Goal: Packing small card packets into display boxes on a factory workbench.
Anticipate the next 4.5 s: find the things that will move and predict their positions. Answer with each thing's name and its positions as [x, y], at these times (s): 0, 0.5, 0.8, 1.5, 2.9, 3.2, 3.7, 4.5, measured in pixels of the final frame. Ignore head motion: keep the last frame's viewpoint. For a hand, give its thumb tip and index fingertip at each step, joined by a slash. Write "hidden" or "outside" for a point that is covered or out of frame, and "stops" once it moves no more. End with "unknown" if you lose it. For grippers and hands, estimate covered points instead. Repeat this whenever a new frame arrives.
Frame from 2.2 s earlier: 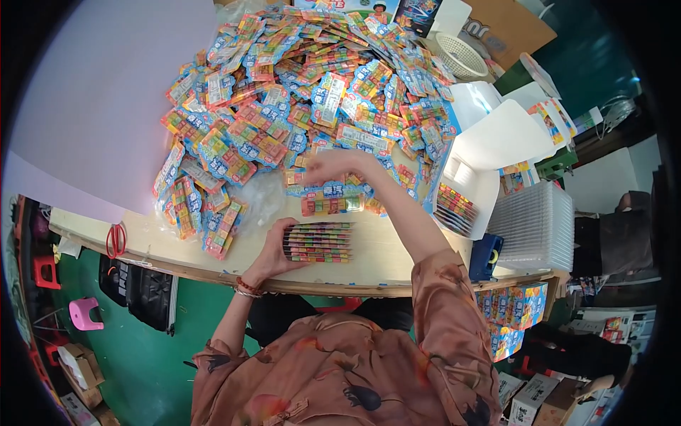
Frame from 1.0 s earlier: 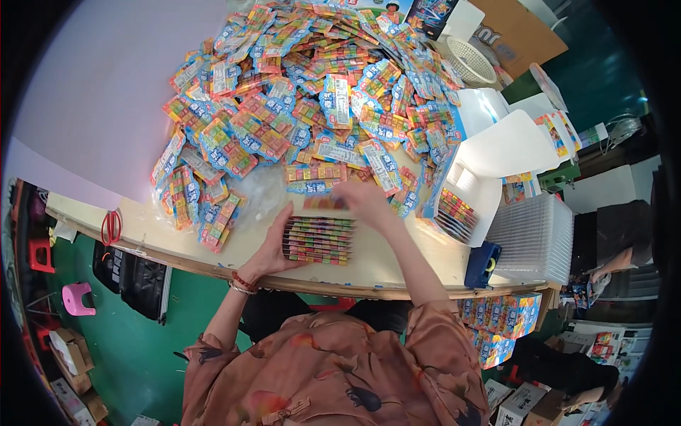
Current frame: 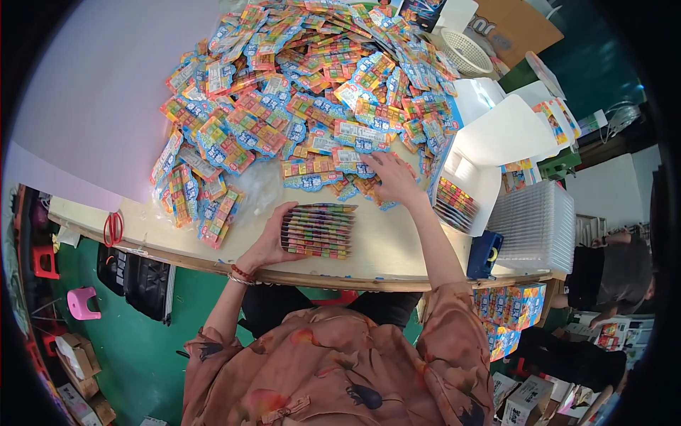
colorful card packet: [354, 162] [328, 188] [321, 201] [328, 212] [331, 213] [332, 213] [332, 210] [333, 200]
right hand: [378, 182]/[364, 158] [344, 185]/[339, 178] [340, 196]/[330, 194] [370, 226]/[357, 200] [358, 239]/[357, 213] [357, 237]/[357, 213] [355, 234]/[358, 209] [354, 239]/[359, 216]

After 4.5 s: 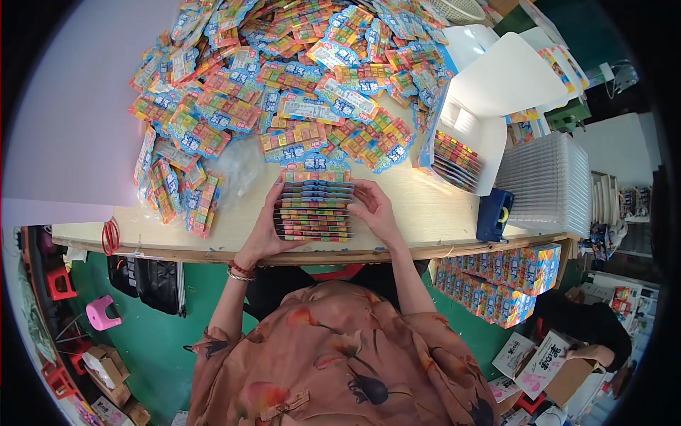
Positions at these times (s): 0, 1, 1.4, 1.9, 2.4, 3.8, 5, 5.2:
stack of colorful card packets: [314, 211] [314, 210] [315, 211] [315, 210] [312, 211] [306, 209] [471, 122] [477, 121]
left hand: [308, 242]/[283, 182] [310, 242]/[262, 178] [309, 242]/[284, 181] [307, 241]/[284, 180] [305, 241]/[268, 181] [300, 240]/[288, 181] [445, 127]/[478, 97] [450, 128]/[484, 99]
right hand: [348, 207]/[351, 181] [350, 200]/[354, 181] [350, 200]/[354, 181] [348, 203]/[353, 180] [348, 206]/[352, 183] [331, 235]/[304, 181] [463, 148]/[496, 105] [467, 149]/[499, 105]

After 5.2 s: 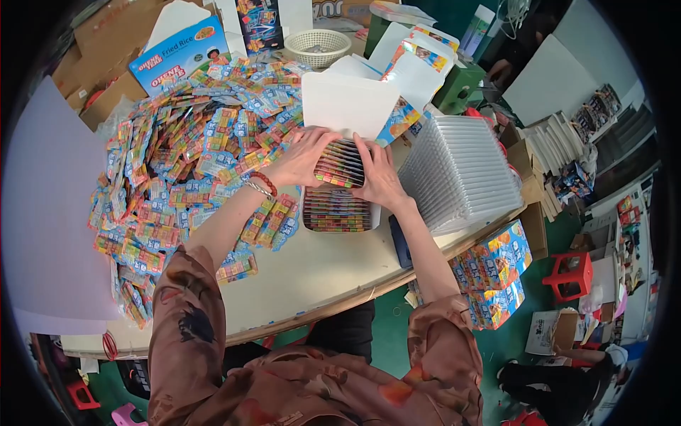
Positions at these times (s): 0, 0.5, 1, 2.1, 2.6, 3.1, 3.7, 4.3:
stack of colorful card packets: [340, 163] [337, 165] [335, 171] [342, 185] [302, 227] [294, 231] stops
blue printed display box: [339, 192] [339, 192] [339, 192] [337, 209] [297, 247] [297, 244] [299, 248] [300, 252]
left hand: [323, 182]/[339, 138] [323, 185]/[333, 139] [322, 178]/[334, 136] [293, 210]/[296, 208] [265, 241]/[262, 222] [256, 244]/[257, 230] [265, 240]/[268, 235] [270, 250]/[266, 234]
right hand: [354, 190]/[357, 135] [356, 189]/[347, 140] [358, 179]/[338, 140] [379, 212]/[391, 182] [311, 248]/[314, 241] [328, 210]/[327, 205] [298, 201]/[296, 199] [276, 232]/[272, 224]

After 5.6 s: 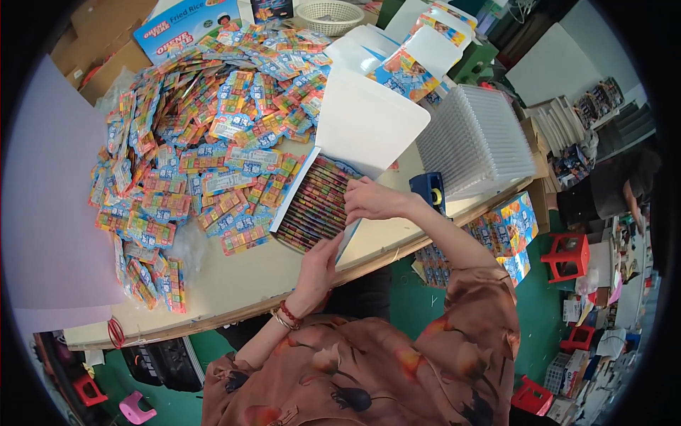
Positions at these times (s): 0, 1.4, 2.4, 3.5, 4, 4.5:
blue printed display box: [318, 204] [335, 193] [332, 200] [333, 198] [330, 196] [344, 197]
left hand: [338, 255]/[339, 229] [309, 165]/[303, 137] [294, 241]/[306, 202] [290, 240]/[299, 223] [302, 247]/[326, 239] [332, 253]/[351, 243]
right hand: [350, 225]/[354, 220] [367, 155]/[366, 154] [355, 249]/[361, 210] [357, 250]/[349, 238] [342, 254]/[342, 243] [453, 218]/[456, 217]

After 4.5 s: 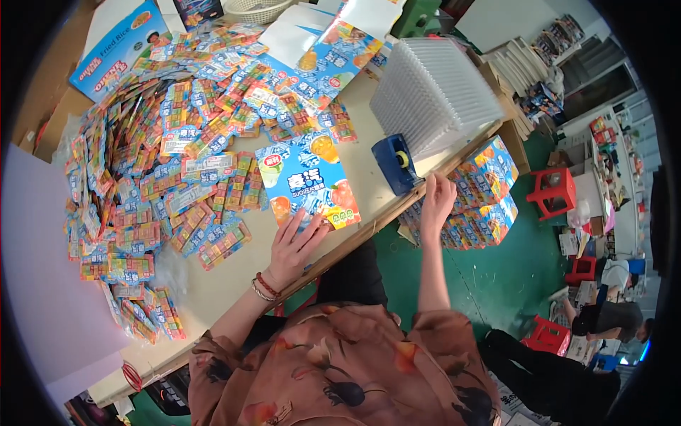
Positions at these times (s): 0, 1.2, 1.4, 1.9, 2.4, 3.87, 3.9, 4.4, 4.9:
blue printed display box: [308, 183] [310, 182] [309, 180] [308, 182] [307, 178] [512, 213] [512, 211] [506, 208] [514, 219]
left hand: [310, 243]/[325, 228] [314, 240]/[329, 221] [314, 241]/[331, 223] [325, 234]/[327, 218] [321, 232]/[325, 216] [249, 259]/[249, 238] [246, 260]/[244, 239] [255, 265]/[248, 244] [234, 279]/[209, 263]
right hand: [427, 179]/[430, 178] [338, 228]/[334, 235] [333, 232]/[328, 237] [330, 238]/[323, 237] [370, 209]/[372, 200] [524, 231]/[525, 230] [523, 229]/[524, 228] [527, 220]/[535, 219] [273, 186]/[265, 164]

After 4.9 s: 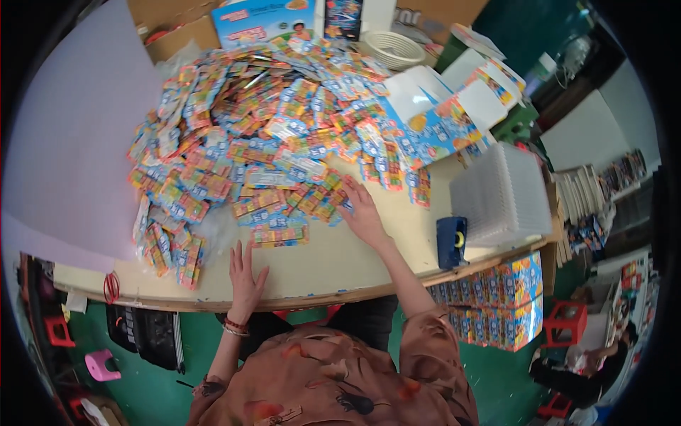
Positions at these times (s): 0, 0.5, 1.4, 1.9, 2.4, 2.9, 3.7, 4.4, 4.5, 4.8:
blue printed display box: [436, 120] [436, 120] [411, 87] [346, 181] [322, 196] [303, 210] [321, 234] [331, 248] [328, 247] [325, 242]
colorful card packet: [280, 232] [295, 209] hidden hidden hidden hidden hidden hidden hidden hidden
left hand: [268, 269]/[255, 243] [292, 226]/[273, 202] [278, 211]/[260, 193] [339, 249]/[363, 227] [317, 211]/[302, 191] [303, 216]/[281, 192] [267, 257]/[268, 231] [321, 267]/[319, 260] [319, 268]/[319, 260] [129, 255]/[112, 262]
right hand: [342, 211]/[345, 190] [326, 193]/[337, 168] [458, 107]/[459, 113] [381, 120]/[381, 124] [318, 213]/[312, 203] [302, 248]/[294, 211] [372, 208]/[370, 194] [330, 244]/[329, 238] [329, 243]/[328, 238] [341, 238]/[337, 234]

